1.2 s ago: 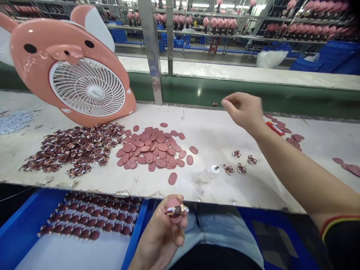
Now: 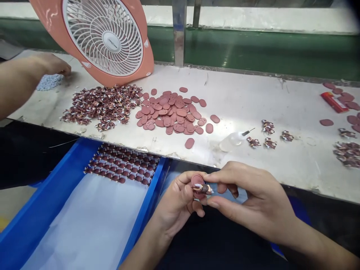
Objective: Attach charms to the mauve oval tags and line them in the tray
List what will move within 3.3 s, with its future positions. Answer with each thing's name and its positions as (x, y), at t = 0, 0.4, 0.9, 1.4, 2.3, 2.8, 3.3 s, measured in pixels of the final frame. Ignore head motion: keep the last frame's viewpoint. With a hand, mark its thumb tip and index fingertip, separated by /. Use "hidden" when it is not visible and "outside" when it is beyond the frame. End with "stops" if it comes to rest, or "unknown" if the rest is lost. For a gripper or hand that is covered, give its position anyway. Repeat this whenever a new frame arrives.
clear glue bottle with needle tip: (232, 141) (232, 141) (232, 141) (232, 141) (232, 141) (244, 144) (241, 163)
mauve oval tag with charm attached: (199, 187) (201, 171) (175, 166) (124, 186) (126, 181) stops
mauve oval tag: (190, 143) (190, 143) (190, 143) (190, 143) (190, 143) (196, 159) (213, 176)
left hand: (191, 186)/(204, 180) (185, 176)/(194, 168) (171, 171)/(169, 174) (124, 186)/(121, 189) (127, 175)/(123, 174) (192, 164)/(201, 161) (223, 186)/(217, 166)
right hand: (209, 192)/(204, 181) (208, 178)/(204, 176) (185, 188)/(180, 187) (206, 187)/(202, 190) unknown

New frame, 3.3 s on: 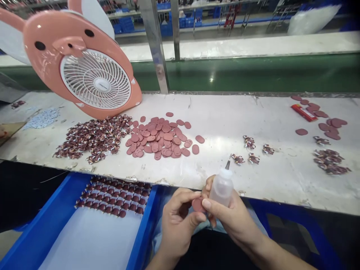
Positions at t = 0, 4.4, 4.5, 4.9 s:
clear glue bottle with needle tip: (222, 189) (215, 167) stops
mauve oval tag: (198, 204) hidden (195, 200) (211, 216)
small brown and white charm: (268, 150) (275, 152) (279, 161) (229, 204)
right hand: (204, 195)/(207, 186) (275, 145)/(273, 149) (286, 154)/(269, 157) (235, 211)/(228, 201)

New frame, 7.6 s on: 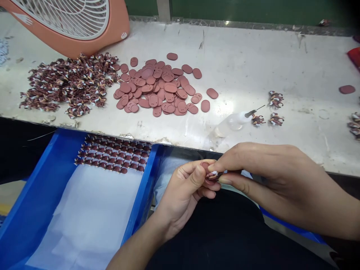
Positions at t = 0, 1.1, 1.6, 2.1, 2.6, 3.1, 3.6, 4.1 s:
mauve oval tag: (207, 173) (210, 178) (199, 189) (186, 181) (181, 185) (164, 158) (144, 154) (122, 177)
small brown and white charm: (213, 175) (215, 183) (213, 208) (188, 184) (186, 189) (154, 171) (138, 161) (118, 178)
left hand: (207, 164)/(216, 174) (203, 169)/(213, 184) (197, 192)/(209, 170) (181, 169)/(198, 184) (180, 167)/(198, 183) (166, 176)/(166, 170) (154, 158)/(156, 162) (124, 178)/(122, 179)
right hand: (226, 177)/(220, 184) (220, 183)/(211, 186) (238, 213)/(228, 178) (214, 189)/(201, 172) (199, 188)/(185, 175) (182, 166)/(175, 161) (180, 193)/(175, 196) (198, 179)/(192, 183)

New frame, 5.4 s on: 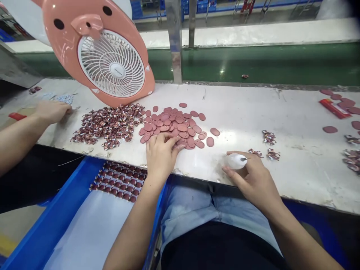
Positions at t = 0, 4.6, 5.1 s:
mauve oval tag: hidden (221, 199) (214, 196)
left hand: (181, 143)/(178, 138) (227, 209)/(221, 191) (219, 202)/(212, 186)

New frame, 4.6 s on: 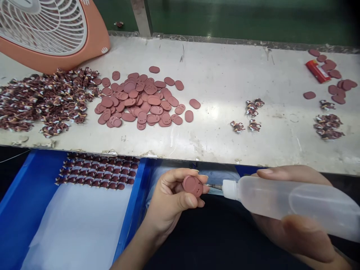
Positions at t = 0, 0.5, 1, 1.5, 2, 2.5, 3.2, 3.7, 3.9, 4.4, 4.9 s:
mauve oval tag: (193, 186) (186, 182) (169, 177) (182, 179) (197, 189) (194, 191) (193, 190) (191, 193) (195, 204) (189, 199) (177, 192)
small brown and white charm: (237, 127) (237, 127) (237, 127) (247, 121) (219, 183) (203, 188) (200, 192) (199, 199) (209, 225) (201, 214) (185, 198)
left hand: (198, 198)/(194, 176) (190, 191)/(185, 171) (173, 178)/(163, 163) (190, 183)/(181, 167) (197, 189)/(203, 179) (193, 192)/(199, 189) (190, 190)/(199, 190) (193, 198)/(199, 191) (199, 225)/(199, 198) (192, 215)/(196, 192) (172, 199)/(184, 190)

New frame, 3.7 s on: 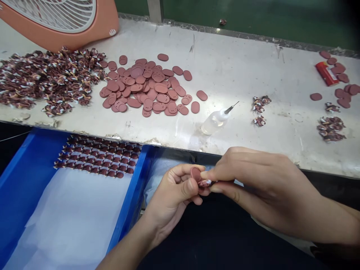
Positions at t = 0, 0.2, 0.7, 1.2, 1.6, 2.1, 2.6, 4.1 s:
mauve oval tag: (196, 176) (200, 187) (194, 181) (182, 175) (177, 179) (177, 177) (175, 179) (126, 181)
small brown and white charm: (205, 182) (214, 205) (205, 195) (189, 181) (182, 183) (182, 181) (180, 183) (122, 182)
left hand: (199, 180)/(203, 177) (206, 203)/(205, 181) (199, 193)/(201, 176) (178, 179)/(188, 175) (169, 182)/(184, 179) (171, 179)/(182, 176) (170, 183)/(184, 177) (123, 182)/(123, 182)
right hand: (216, 187)/(206, 186) (224, 210)/(208, 204) (222, 196)/(204, 194) (203, 200)/(189, 171) (193, 186)/(183, 179) (190, 184)/(184, 183) (189, 184)/(179, 184) (191, 175)/(189, 180)

